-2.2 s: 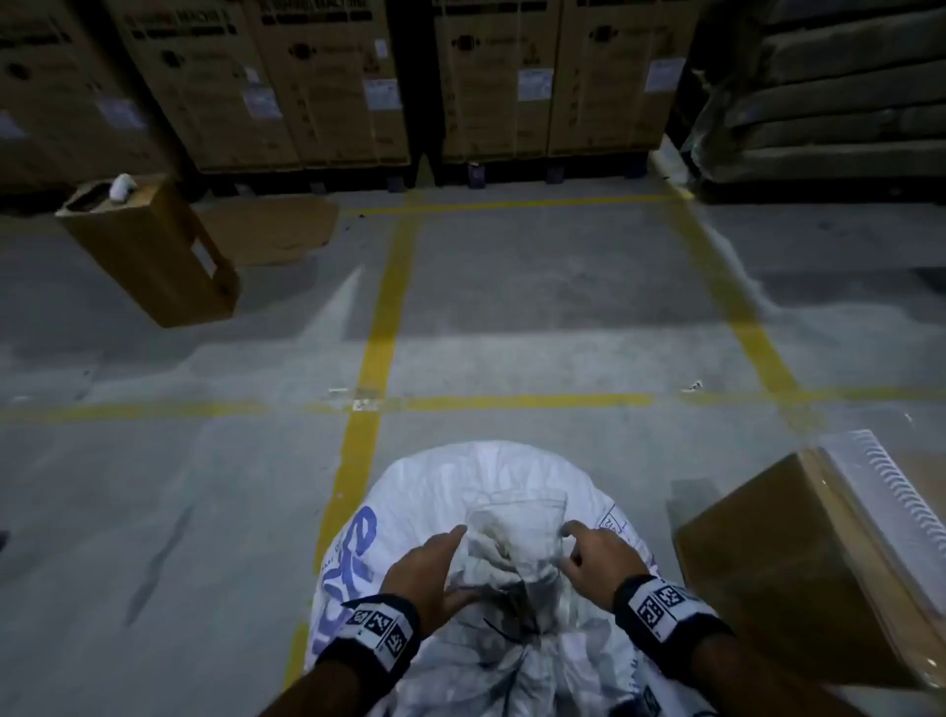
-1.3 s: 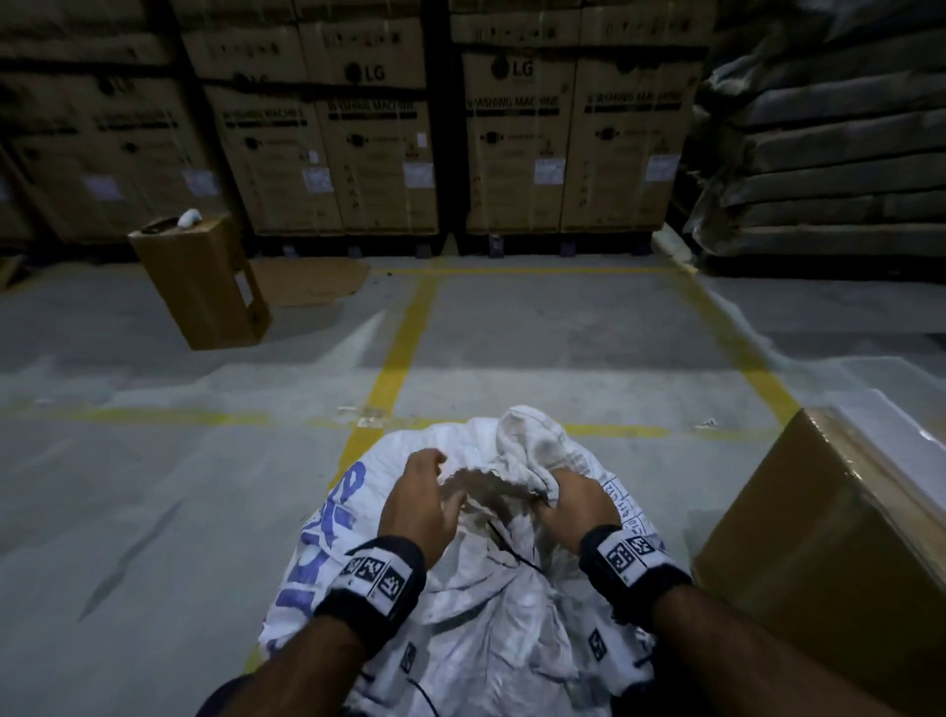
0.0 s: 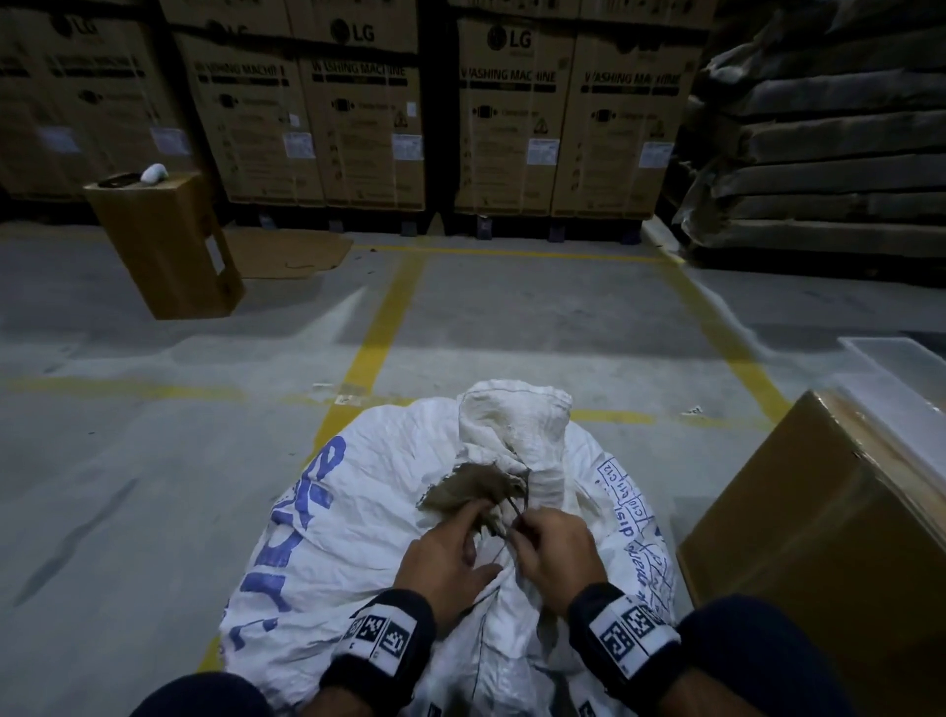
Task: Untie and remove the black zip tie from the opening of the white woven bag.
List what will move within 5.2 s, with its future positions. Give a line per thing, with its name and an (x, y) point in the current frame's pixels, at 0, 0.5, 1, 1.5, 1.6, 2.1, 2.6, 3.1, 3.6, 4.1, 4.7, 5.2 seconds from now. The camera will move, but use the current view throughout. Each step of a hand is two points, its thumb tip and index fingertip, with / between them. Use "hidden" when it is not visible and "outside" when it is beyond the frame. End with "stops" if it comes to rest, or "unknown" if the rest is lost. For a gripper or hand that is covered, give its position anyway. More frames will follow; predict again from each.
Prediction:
black zip tie: (516, 513) (529, 543) (531, 541) (525, 537) (521, 536) (524, 541) (525, 544) (526, 541) (524, 538) (528, 540) (530, 548) (549, 543)
left hand: (502, 563)/(494, 498) (517, 561)/(529, 477) (516, 552)/(518, 509) (513, 541)/(521, 531) (512, 536)/(521, 531) (513, 537)/(522, 535) (518, 539)/(524, 539) (520, 539)/(525, 536) (517, 535)/(519, 535) (512, 530)/(516, 532) (514, 540)/(515, 540) (488, 514)/(493, 522)
right hand: (508, 532)/(514, 544) (550, 547)/(545, 553) (554, 528)/(539, 519) (527, 544)/(529, 536) (524, 542)/(529, 542) (529, 556)/(532, 557) (528, 555)/(532, 559) (532, 550)/(538, 557) (533, 545)/(536, 550) (544, 547)/(546, 549) (546, 554)/(549, 560) (549, 544)/(555, 548)

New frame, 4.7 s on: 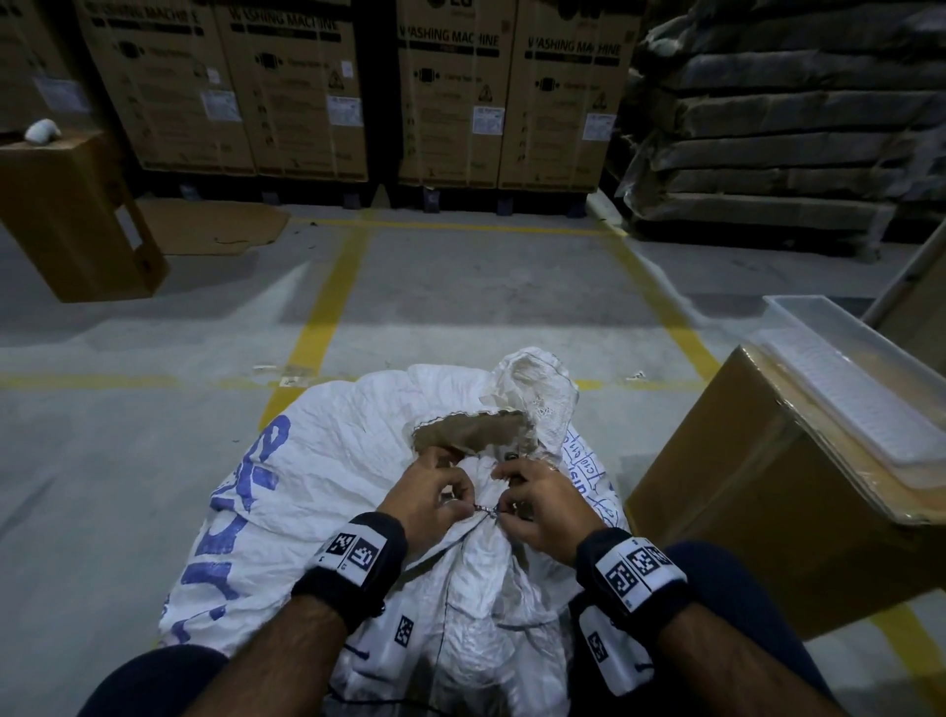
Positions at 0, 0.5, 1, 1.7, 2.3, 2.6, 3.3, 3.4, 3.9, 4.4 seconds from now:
white woven bag: (406, 535) (407, 539) (403, 536) (428, 488) stops
black zip tie: (486, 512) (505, 505) (514, 508) (570, 476) (690, 436) (786, 366) (824, 340) (810, 348) (907, 330) (911, 352)
left hand: (471, 505)/(471, 505) (443, 482)/(448, 490) (442, 487)/(454, 491) (554, 519)/(556, 520) (588, 435)/(578, 437) (696, 398)/(693, 386) (795, 380)/(798, 402) (813, 375)/(826, 410) (886, 350)/(881, 337) (894, 354)/(918, 353)
right hand: (502, 516)/(505, 521) (505, 505)/(510, 510) (532, 491)/(535, 500) (616, 446)/(613, 455) (882, 421)/(879, 416) (930, 437)/(940, 432) (942, 410)/(941, 396) (919, 414)/(910, 395) outside outside

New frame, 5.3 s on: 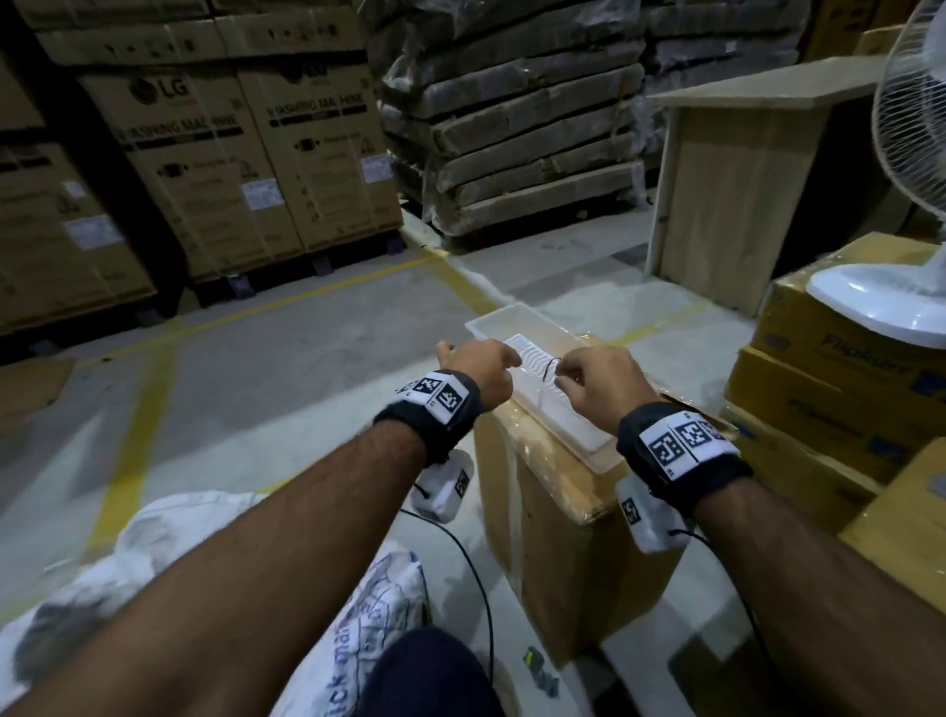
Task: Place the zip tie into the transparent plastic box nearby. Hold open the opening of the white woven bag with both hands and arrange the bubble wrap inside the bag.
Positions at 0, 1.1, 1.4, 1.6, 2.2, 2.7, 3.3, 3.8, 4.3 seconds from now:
white woven bag: (200, 591) outside outside outside outside outside outside outside outside
left hand: (501, 368)/(524, 358) (49, 644)/(31, 601) outside/(11, 673) outside outside outside outside outside outside
right hand: (557, 379)/(556, 380) (164, 588)/(176, 509) (162, 589)/(146, 504) (150, 610)/(130, 536) (129, 653)/(144, 607) outside outside outside outside

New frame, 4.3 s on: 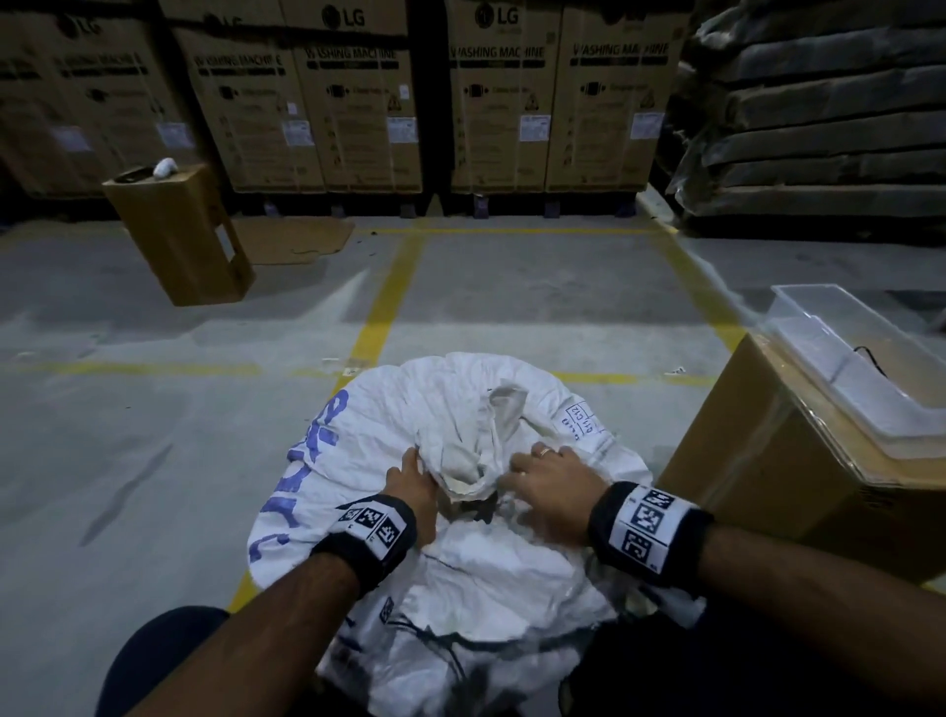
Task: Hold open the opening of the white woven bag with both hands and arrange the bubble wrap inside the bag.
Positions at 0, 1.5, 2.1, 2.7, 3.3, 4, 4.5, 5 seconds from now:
white woven bag: (455, 525) (466, 548) (461, 538) (445, 513) (429, 497) (422, 506) (428, 501) (429, 499)
left hand: (430, 513)/(416, 454) (439, 667)/(440, 642) (449, 494)/(461, 448) (435, 470)/(423, 420) (419, 429)/(412, 432) (390, 447)/(382, 475) (387, 454)/(402, 451) (401, 464)/(411, 453)
right hand: (513, 515)/(499, 483) (594, 663)/(607, 638) (547, 692)/(571, 648) (487, 466)/(478, 428) (457, 436)/(480, 438) (473, 490)/(478, 440) (483, 434)/(481, 427) (488, 447)/(490, 441)

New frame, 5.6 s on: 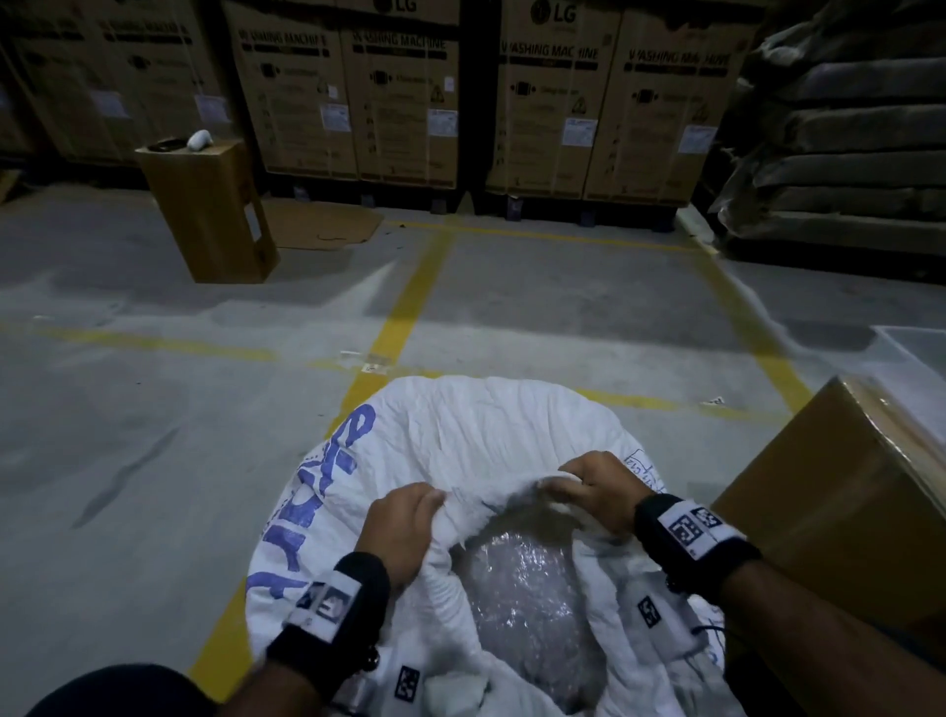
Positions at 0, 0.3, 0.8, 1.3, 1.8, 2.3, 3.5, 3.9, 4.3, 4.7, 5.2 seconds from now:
left hand: (440, 489)/(430, 525) (439, 516)/(423, 542) (454, 525)/(432, 500) (445, 506)/(444, 501) (461, 560)/(394, 514) (477, 553)/(421, 520) (368, 512)/(394, 534) (426, 523)/(401, 520) (396, 511)/(406, 537) (381, 530)/(398, 538) (365, 507)/(375, 532)
right hand: (537, 475)/(579, 500) (538, 492)/(571, 518) (540, 472)/(555, 463) (500, 497)/(489, 466) (531, 456)/(521, 437) (531, 441)/(520, 429) (449, 452)/(461, 476) (436, 477)/(472, 484) (434, 450)/(451, 461) (500, 498)/(531, 453) (554, 505)/(565, 504)

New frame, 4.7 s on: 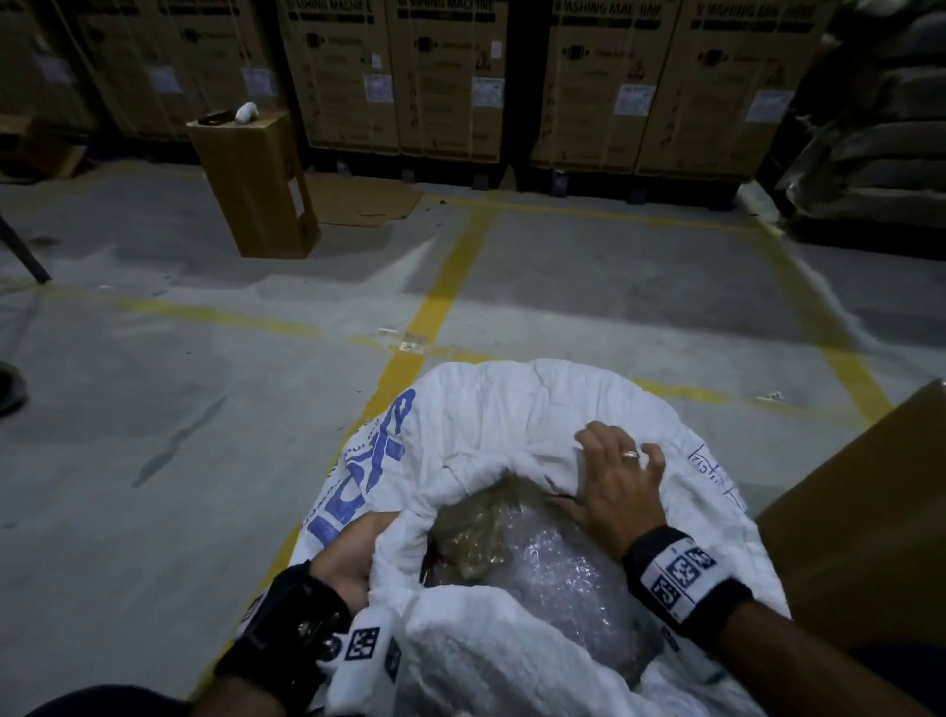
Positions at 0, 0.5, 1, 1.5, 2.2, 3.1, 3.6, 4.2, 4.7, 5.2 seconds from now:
white woven bag: (525, 540) (525, 539) (523, 546) (533, 523) (540, 525) (544, 520) (533, 515) (537, 514) stops
left hand: (418, 519)/(436, 530) (402, 493)/(411, 519) (408, 506)/(396, 525) (494, 496)/(473, 476) (489, 538)/(472, 506) (455, 477)/(461, 502) (461, 488)/(462, 494) (452, 554)/(462, 519) (456, 453)/(445, 476) (445, 480)/(436, 505)
right hand: (544, 494)/(577, 448) (601, 504)/(613, 504) (619, 486)/(636, 523) (587, 483)/(617, 506) (623, 536)/(618, 521) (625, 487)/(633, 500) (621, 496)/(626, 481) (625, 531)/(623, 515) (628, 454)/(630, 472) (622, 478)/(656, 496)

